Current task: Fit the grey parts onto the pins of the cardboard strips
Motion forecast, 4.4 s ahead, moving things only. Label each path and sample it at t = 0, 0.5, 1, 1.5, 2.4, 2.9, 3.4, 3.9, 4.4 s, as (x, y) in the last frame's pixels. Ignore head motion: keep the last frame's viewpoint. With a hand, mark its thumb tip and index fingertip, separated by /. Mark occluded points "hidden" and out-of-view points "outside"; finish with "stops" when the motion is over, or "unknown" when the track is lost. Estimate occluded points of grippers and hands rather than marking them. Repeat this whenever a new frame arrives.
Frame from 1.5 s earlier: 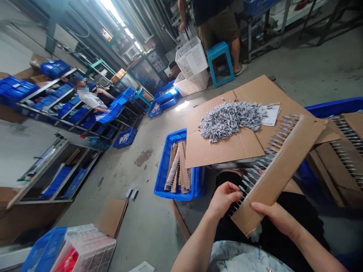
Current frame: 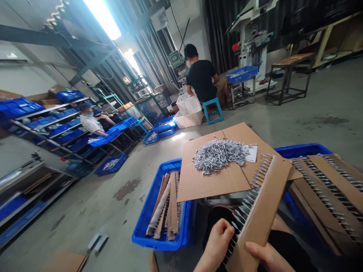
cardboard strip with pins: (260, 215) (267, 215) (273, 212) (273, 212) (273, 210) (268, 211) (268, 209) (273, 208) (275, 210)
left hand: (234, 228)/(229, 234) (227, 234)/(226, 229) (233, 229)/(231, 232) (237, 233)/(234, 233) (242, 235)/(237, 236) (227, 214)/(224, 214) (209, 175)/(211, 174) (229, 230)/(227, 234) (233, 232)/(232, 239)
right hand: (250, 243)/(240, 242) (252, 247)/(244, 243) (255, 247)/(247, 243) (254, 248)/(247, 243) (254, 245)/(252, 241) (248, 246)/(243, 243) (249, 248)/(243, 243) (253, 252)/(248, 245) (254, 254)/(249, 244)

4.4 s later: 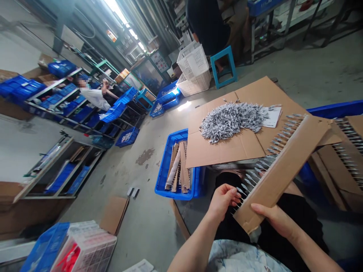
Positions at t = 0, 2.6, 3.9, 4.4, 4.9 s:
cardboard strip with pins: (281, 172) hidden hidden hidden (273, 174)
left hand: (237, 189)/(235, 193) (225, 188)/(239, 191) unknown

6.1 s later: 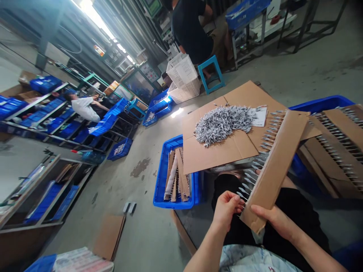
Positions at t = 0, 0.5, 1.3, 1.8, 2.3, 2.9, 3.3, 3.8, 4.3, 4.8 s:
cardboard strip with pins: (276, 170) (277, 170) (275, 171) (264, 172) (267, 168) (272, 168) (271, 168) (277, 167) (280, 166) (281, 167)
left hand: (241, 195)/(238, 200) (240, 196)/(237, 201) (243, 193)/(239, 200) (205, 156)/(206, 156) (198, 154)/(201, 151) (204, 148)/(206, 147) (208, 160)/(208, 157) (233, 197)/(234, 201) (236, 199)/(237, 203) (241, 201)/(238, 206)
right hand: (253, 205)/(249, 201) (254, 206)/(250, 203) (250, 202)/(247, 200) (244, 206)/(239, 206) (245, 207)/(240, 205) (248, 207)/(244, 205) (247, 206)/(244, 203) (250, 209)/(249, 207) (251, 211)/(250, 209) (253, 211)/(251, 210)

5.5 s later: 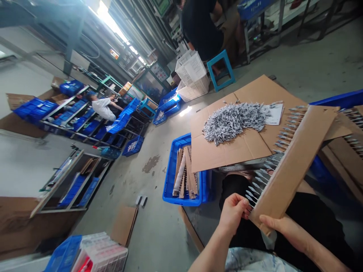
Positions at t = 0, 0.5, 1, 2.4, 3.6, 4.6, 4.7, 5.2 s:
cardboard strip with pins: (295, 168) (287, 170) (291, 166) (296, 166) stops
left hand: (248, 199)/(246, 205) (215, 142)/(216, 142) (216, 147)/(217, 145) (245, 202)/(240, 206) (248, 203)/(243, 209) (242, 204)/(243, 205) (248, 209)/(247, 212) (249, 206)/(244, 204)

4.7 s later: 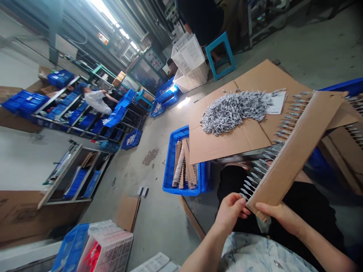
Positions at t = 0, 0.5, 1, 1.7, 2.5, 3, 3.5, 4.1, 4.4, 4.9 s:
small grey plastic part: hidden hidden hidden hidden hidden (238, 195) (243, 197) (245, 198) stops
left hand: (245, 197)/(244, 200) (246, 194)/(241, 193) (250, 199)/(245, 204) (248, 195)/(242, 202) (238, 194)/(244, 197) (239, 193)/(238, 191) (243, 193)/(238, 191) (246, 194)/(241, 193) (245, 194)/(240, 194) (249, 196)/(243, 197)

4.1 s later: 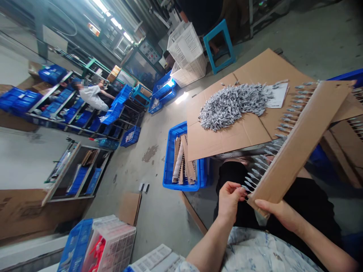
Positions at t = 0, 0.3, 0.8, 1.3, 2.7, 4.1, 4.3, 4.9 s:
cardboard strip with pins: (298, 147) (299, 147) (300, 147) (301, 146) (287, 149) (305, 147) stops
left hand: (245, 188)/(240, 188) (244, 188)/(238, 188) (247, 190)/(242, 191) (243, 188)/(242, 193) (212, 133)/(216, 130) (237, 194)/(235, 195) stops
right hand: (257, 199)/(252, 196) (257, 200)/(252, 197) (258, 200)/(253, 196) (258, 201)/(255, 197) (250, 193)/(247, 194) (256, 204)/(252, 206) stops

